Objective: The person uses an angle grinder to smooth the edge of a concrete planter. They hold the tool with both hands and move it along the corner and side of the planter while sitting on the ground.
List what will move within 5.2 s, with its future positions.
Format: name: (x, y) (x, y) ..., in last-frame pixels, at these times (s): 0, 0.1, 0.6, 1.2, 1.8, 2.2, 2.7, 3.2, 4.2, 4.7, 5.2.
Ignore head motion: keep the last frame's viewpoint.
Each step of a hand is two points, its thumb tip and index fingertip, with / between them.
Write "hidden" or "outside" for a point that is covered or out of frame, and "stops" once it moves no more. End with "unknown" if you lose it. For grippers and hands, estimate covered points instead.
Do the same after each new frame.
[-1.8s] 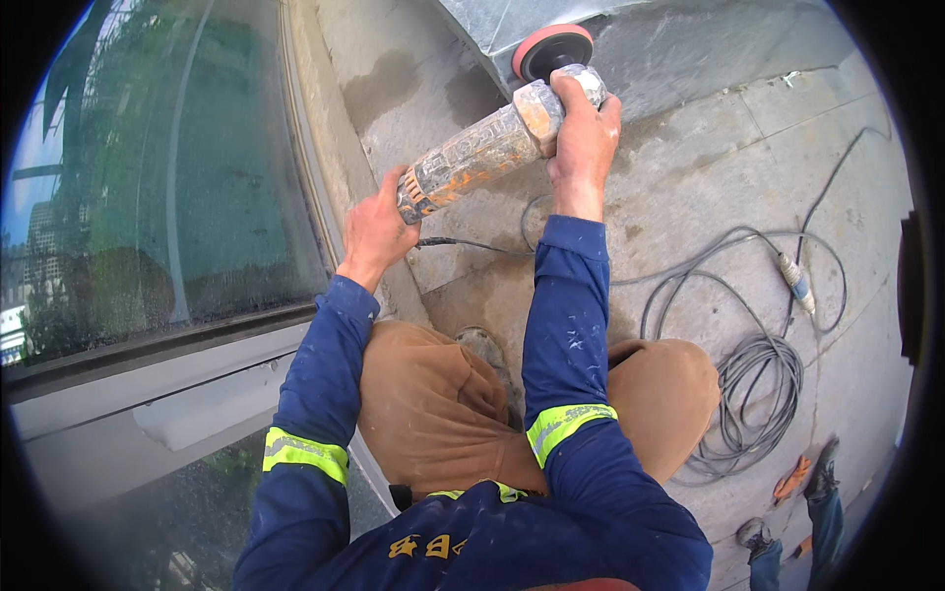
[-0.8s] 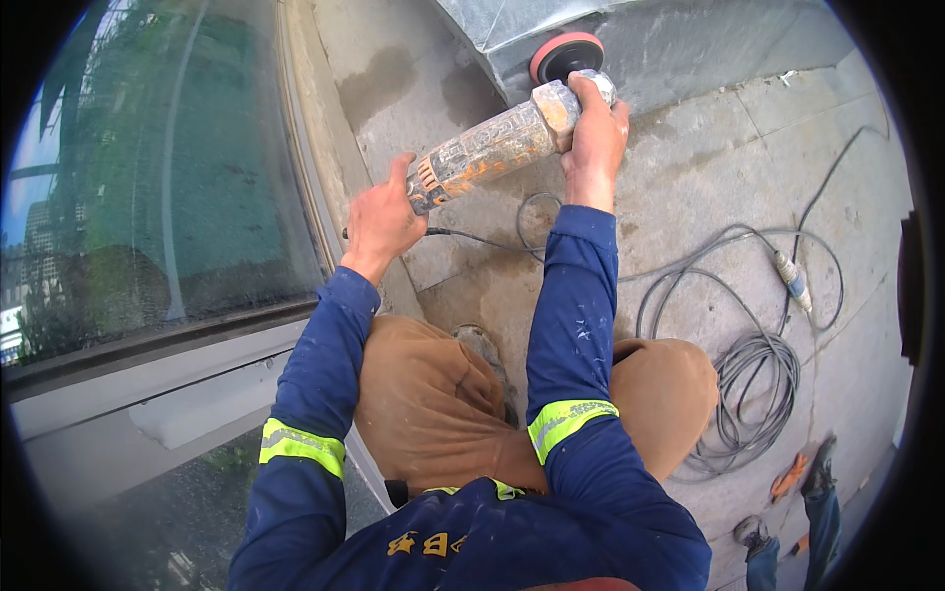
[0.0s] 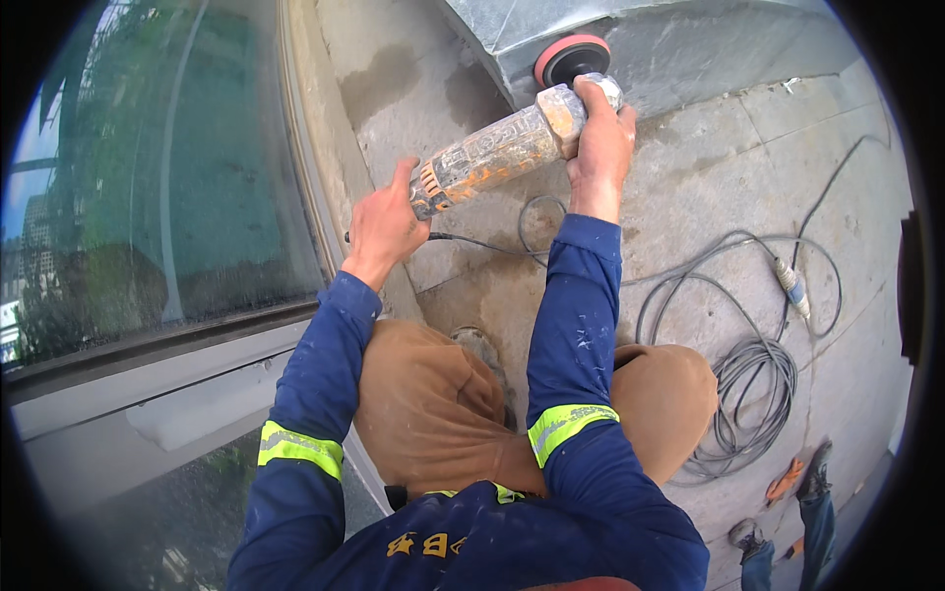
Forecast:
angle grinder with red polishing pad: (505, 148) (493, 147) (504, 148) (477, 159) (472, 166) (466, 171) (457, 166) (443, 168) (449, 172) (464, 175) (451, 176)
left hand: (421, 212)/(413, 161) (414, 213)/(405, 164) (416, 216)/(409, 163) (398, 224)/(391, 178) (396, 227)/(389, 184) (391, 232)/(385, 189) (386, 234)/(379, 190) (378, 238)/(372, 198) (384, 240)/(374, 198) (394, 245)/(385, 201) (393, 247)/(382, 204)
right hand: (578, 76)/(593, 87) (568, 73)/(586, 82) (577, 79)/(590, 87) (544, 88)/(565, 94) (533, 99)/(558, 105) (529, 99)/(552, 107) (516, 94)/(546, 101) (499, 101)/(533, 106) (505, 107)/(538, 110) (518, 101)/(543, 107) (505, 103)/(537, 105)

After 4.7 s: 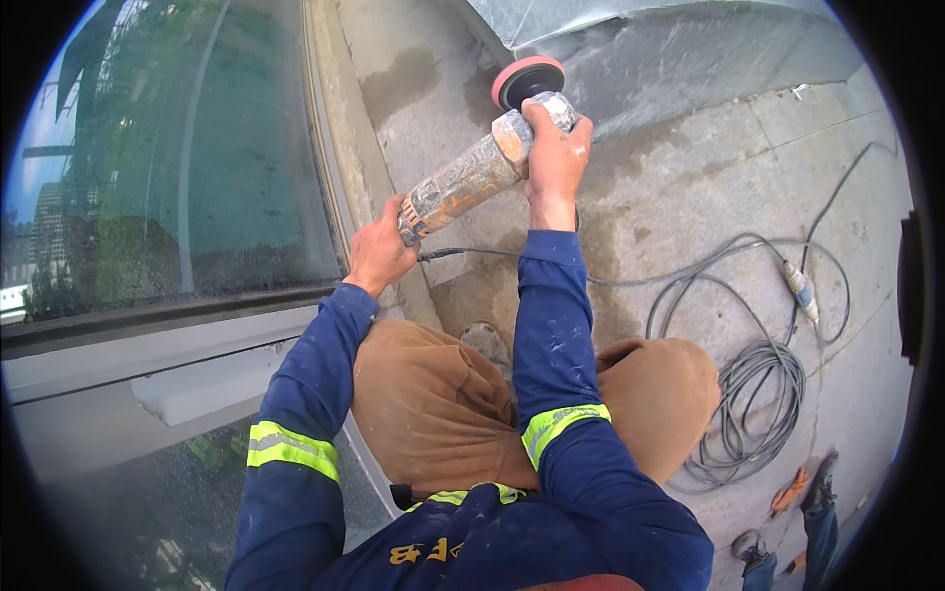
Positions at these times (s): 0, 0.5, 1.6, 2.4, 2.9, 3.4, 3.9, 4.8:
angle grinder with red polishing pad: (478, 171) (466, 172) (464, 175) (506, 191) (498, 204) (470, 254) (482, 229) (476, 185)
left hand: (409, 239)/(402, 196) (409, 241)/(399, 198) (407, 244)/(396, 203) (424, 248)/(418, 198) (416, 265)/(414, 213) (406, 293)/(408, 242) (406, 287)/(406, 235) (405, 256)/(394, 209)
right hand: (530, 101)/(555, 108) (518, 103)/(550, 106) (514, 105)/(543, 110) (580, 132)/(589, 134) (588, 150)/(608, 161) (482, 65)/(543, 72) (701, 126)/(717, 125) (539, 136)/(568, 148)

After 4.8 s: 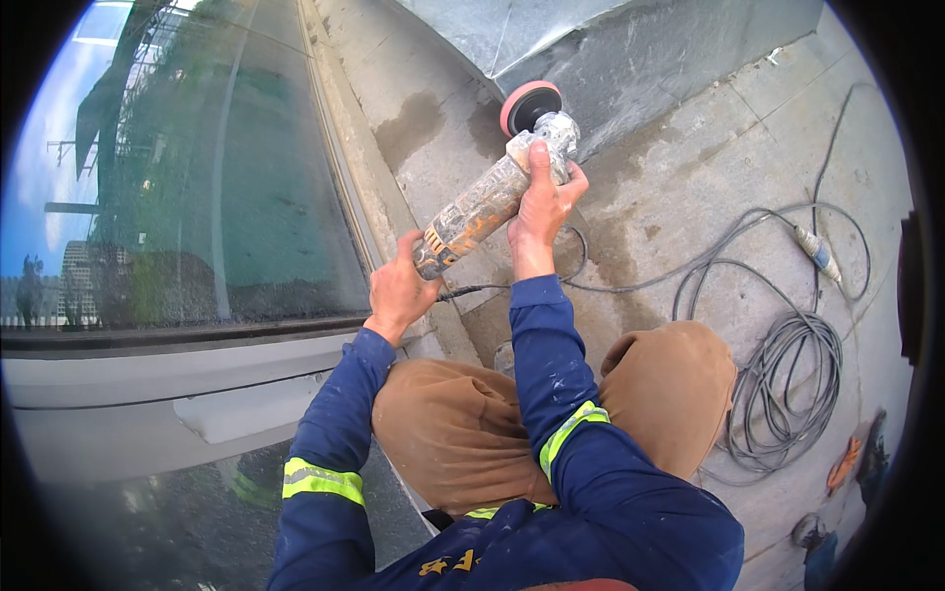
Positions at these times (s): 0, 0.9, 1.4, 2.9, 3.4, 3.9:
angle grinder with red polishing pad: (487, 201) (489, 183) (492, 173) (504, 176) (494, 171) (508, 168)
left hand: (431, 277)/(417, 233) (440, 264)/(426, 224) (445, 254)/(430, 216) (450, 242)/(436, 204) stops
right hand: (533, 146)/(565, 156) (527, 130)/(555, 132) (529, 120)/(562, 122) (551, 124)/(574, 132) (532, 119)/(573, 124) (549, 118)/(580, 124)

